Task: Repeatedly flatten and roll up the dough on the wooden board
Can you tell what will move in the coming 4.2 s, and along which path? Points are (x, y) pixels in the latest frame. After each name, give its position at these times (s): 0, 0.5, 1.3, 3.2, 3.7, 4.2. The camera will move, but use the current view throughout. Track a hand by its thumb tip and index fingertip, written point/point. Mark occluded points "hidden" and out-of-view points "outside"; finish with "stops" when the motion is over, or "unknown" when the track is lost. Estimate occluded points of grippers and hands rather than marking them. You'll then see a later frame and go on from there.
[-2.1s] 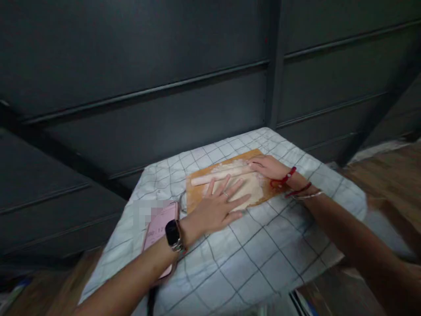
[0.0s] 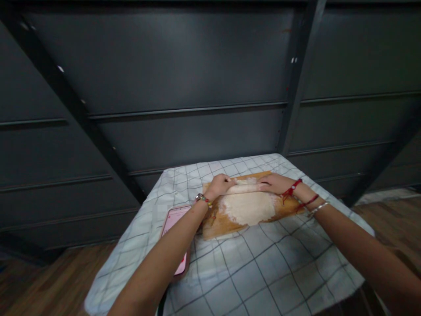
right hand: (258, 189)/(258, 191) (258, 189)/(258, 191) (248, 184)/(246, 178) unknown

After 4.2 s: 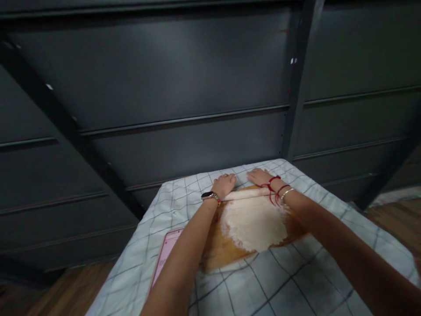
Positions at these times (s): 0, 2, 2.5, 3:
left hand: (234, 177)/(234, 177) (232, 181)/(229, 177) (226, 174)/(224, 172) (230, 181)/(230, 180)

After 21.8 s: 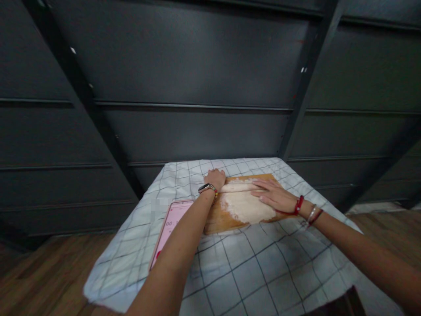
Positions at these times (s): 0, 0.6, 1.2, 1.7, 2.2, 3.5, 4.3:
wooden rolling pin: (239, 187) (242, 188) (241, 196) (237, 183) (242, 196) (239, 183) (240, 183)
left hand: (224, 175)/(222, 175) (225, 183)/(224, 180) (228, 188)/(227, 174) (222, 168)/(217, 161) (228, 189)/(226, 184) (225, 166)/(222, 168) (223, 165)/(221, 167)
right hand: (259, 198)/(250, 192) (252, 175)/(249, 169) (257, 193)/(252, 184) (245, 172)/(245, 166) (253, 198)/(250, 188) (244, 176)/(244, 170) (244, 165)/(242, 165)

